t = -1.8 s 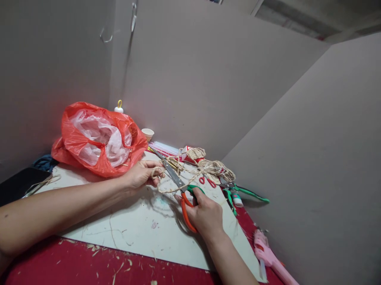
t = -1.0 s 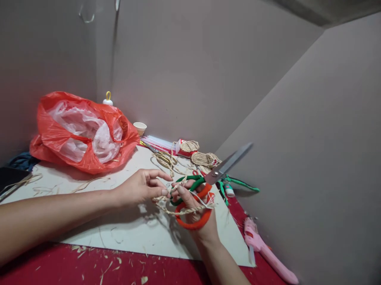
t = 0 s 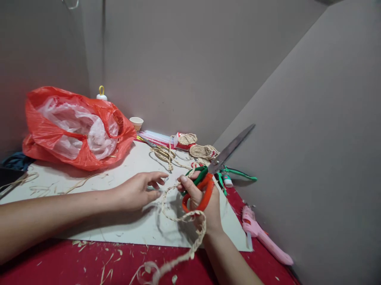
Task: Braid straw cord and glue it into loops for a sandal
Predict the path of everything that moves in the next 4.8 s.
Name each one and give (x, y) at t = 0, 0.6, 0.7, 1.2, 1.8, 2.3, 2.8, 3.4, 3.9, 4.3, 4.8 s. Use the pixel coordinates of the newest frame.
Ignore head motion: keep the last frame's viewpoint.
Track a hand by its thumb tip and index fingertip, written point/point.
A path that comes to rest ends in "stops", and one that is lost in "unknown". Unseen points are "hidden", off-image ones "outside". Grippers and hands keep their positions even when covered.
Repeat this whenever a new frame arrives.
large scissors with orange and green handles: (214, 167) (214, 172) (214, 170) (203, 167) (171, 173) (173, 172) (172, 171) (175, 174) (203, 172) (196, 169) (207, 172)
braided straw cord: (179, 215) (169, 189) (172, 190) (169, 184) (140, 178) (142, 178) (143, 178) (146, 154) (164, 188) (168, 189) (170, 190)
left hand: (161, 192)/(169, 177) (168, 193)/(172, 192) (168, 194)/(173, 194) (167, 187)/(167, 187) (148, 155)/(150, 153) (146, 156)/(150, 153) (145, 158)/(149, 152) (146, 157)/(151, 152) (160, 183)/(166, 184) (163, 193)/(171, 191) (171, 198)/(170, 204)
right hand: (183, 175)/(192, 177) (183, 177)/(192, 179) (182, 177)/(191, 178) (179, 175)/(184, 179) (167, 185)/(179, 182) (169, 183)/(183, 179) (170, 182)/(181, 182) (168, 183)/(179, 188) (175, 179)/(182, 181) (173, 180)/(180, 181) (178, 181)/(186, 181)

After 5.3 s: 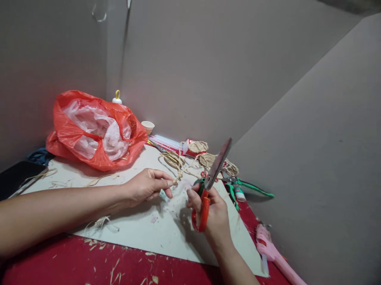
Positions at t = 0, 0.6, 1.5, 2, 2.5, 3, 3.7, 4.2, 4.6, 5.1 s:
large scissors with orange and green handles: (209, 182) (190, 183) (185, 187) (185, 183) (206, 181) (227, 182) (227, 182) (231, 180) (232, 181) (248, 180)
braided straw cord: (177, 180) (166, 160) (165, 159) (166, 156) (179, 179) (186, 196) (183, 193) (187, 194) (192, 196) (191, 194)
left hand: (176, 183)/(175, 186) (164, 164)/(165, 167) (162, 164)/(163, 167) (163, 162)/(164, 165) (176, 186)/(179, 183) (182, 200)/(179, 207) (180, 198)/(184, 193) (183, 194)/(178, 206) (186, 201)/(184, 206) (183, 199)/(182, 200)
right hand: (187, 190)/(193, 191) (189, 194)/(195, 192) (185, 197)/(191, 198) (184, 195)/(195, 200) (184, 190)/(190, 189) (195, 188)/(204, 188) (196, 185)/(204, 186) (201, 184)/(208, 185) (201, 184)/(209, 187) (215, 180)/(223, 185)

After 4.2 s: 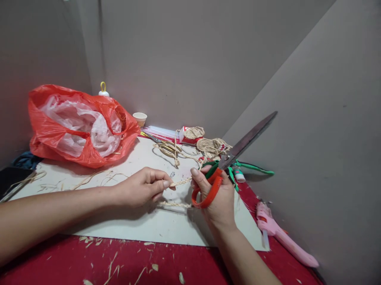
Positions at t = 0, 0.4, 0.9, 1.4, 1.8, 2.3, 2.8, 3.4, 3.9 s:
large scissors with orange and green handles: (224, 162) (225, 163) (242, 160) (209, 160) (178, 172) (177, 185) (178, 176) (177, 175) (175, 175)
braided straw cord: (180, 182) (184, 183) (185, 181) (174, 168) (150, 151) (142, 152) (149, 152) stops
left hand: (174, 183)/(171, 195) (178, 190)/(178, 195) (175, 187)/(175, 189) (164, 169)/(163, 174) (148, 152)/(149, 158) (143, 151)/(135, 159) (151, 156)/(154, 159) (152, 158)/(154, 161) (150, 159)/(152, 165)
right hand: (193, 170)/(202, 171) (194, 170)/(203, 172) (208, 164)/(217, 168) (193, 165)/(199, 173) (174, 184)/(183, 181) (179, 201)/(186, 202) (176, 189)/(183, 193) (176, 187)/(183, 190) (173, 185)/(185, 182)

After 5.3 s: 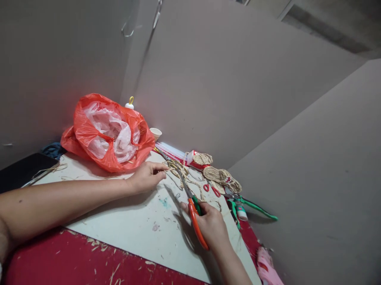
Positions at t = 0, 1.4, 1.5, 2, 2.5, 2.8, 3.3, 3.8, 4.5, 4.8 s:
large scissors with orange and green handles: (189, 192) (223, 195) (221, 196) (199, 192) (187, 194) (188, 192) (185, 191) (189, 191) (185, 190) (186, 191)
braided straw cord: (170, 169) (190, 209) (189, 210) (178, 184) (168, 167) stops
left hand: (166, 175)/(173, 173) (187, 216)/(185, 225) (189, 218)/(185, 224) (178, 188)/(176, 185) (171, 173)/(166, 170) (171, 175)/(168, 171) stops
right hand: (187, 205)/(191, 212) (194, 202)/(200, 203) (192, 203)/(199, 204) (188, 201)/(194, 207) (186, 208)/(191, 205) (187, 204)/(194, 203) (183, 202)/(193, 203) stops

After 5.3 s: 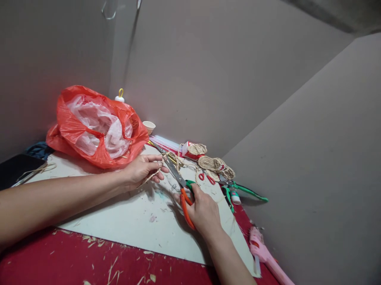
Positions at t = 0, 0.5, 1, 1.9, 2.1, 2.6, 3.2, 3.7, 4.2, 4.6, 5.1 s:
large scissors with orange and green handles: (182, 182) (181, 183) (186, 180) (195, 179) (207, 178) (218, 182) (237, 181) (240, 183) (234, 183) (235, 184) (182, 183)
braided straw cord: (163, 161) (163, 159) (165, 157) (166, 159) (168, 166) (184, 198) (188, 191) (190, 193) (185, 192) (187, 197) (161, 158)
left hand: (163, 165)/(165, 161) (163, 165)/(166, 161) (165, 166)/(169, 162) (165, 169)/(170, 162) (168, 176)/(175, 172) (181, 203)/(183, 210) (180, 196)/(182, 196) (182, 197)/(184, 199) (177, 199)/(179, 193) (178, 201)/(179, 204) (159, 166)/(156, 168)
right hand: (179, 193)/(187, 193) (178, 194)/(187, 194) (184, 191)/(192, 195) (188, 188)/(195, 193) (192, 184)/(196, 191) (190, 190)/(199, 189) (205, 183)/(213, 186) (206, 185)/(213, 185) (203, 186)/(210, 187) (203, 186)/(209, 188) (177, 196)/(188, 197)

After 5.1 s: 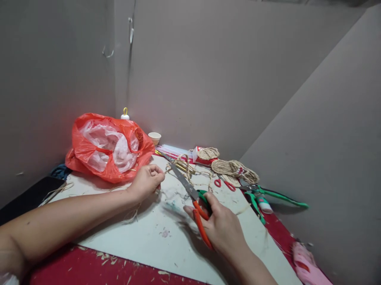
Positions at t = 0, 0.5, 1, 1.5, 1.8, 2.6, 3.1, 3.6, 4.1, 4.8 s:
large scissors with orange and green handles: (193, 193) (191, 193) (190, 194) (195, 194) (196, 193) (197, 194) (210, 188) (227, 191) (215, 187) (192, 192)
braided straw cord: (167, 169) (166, 170) (167, 170) (169, 161) (172, 167) (173, 174) (181, 196) (189, 208) (190, 202) (170, 167)
left hand: (166, 177)/(163, 178) (166, 176)/(163, 178) (166, 174)/(164, 176) (168, 173)/(165, 174) (168, 171)/(168, 175) (168, 178)/(172, 170) (177, 196)/(179, 189) (188, 214)/(188, 208) (192, 204)/(189, 208) (168, 175)/(169, 176)
right hand: (189, 208)/(201, 208) (189, 205)/(203, 209) (189, 206)/(202, 215) (193, 206)/(202, 212) (194, 204)/(205, 212) (196, 207)/(203, 211) (191, 202)/(198, 200) (196, 197)/(206, 198) (199, 194)/(204, 200) (193, 206)/(201, 203)

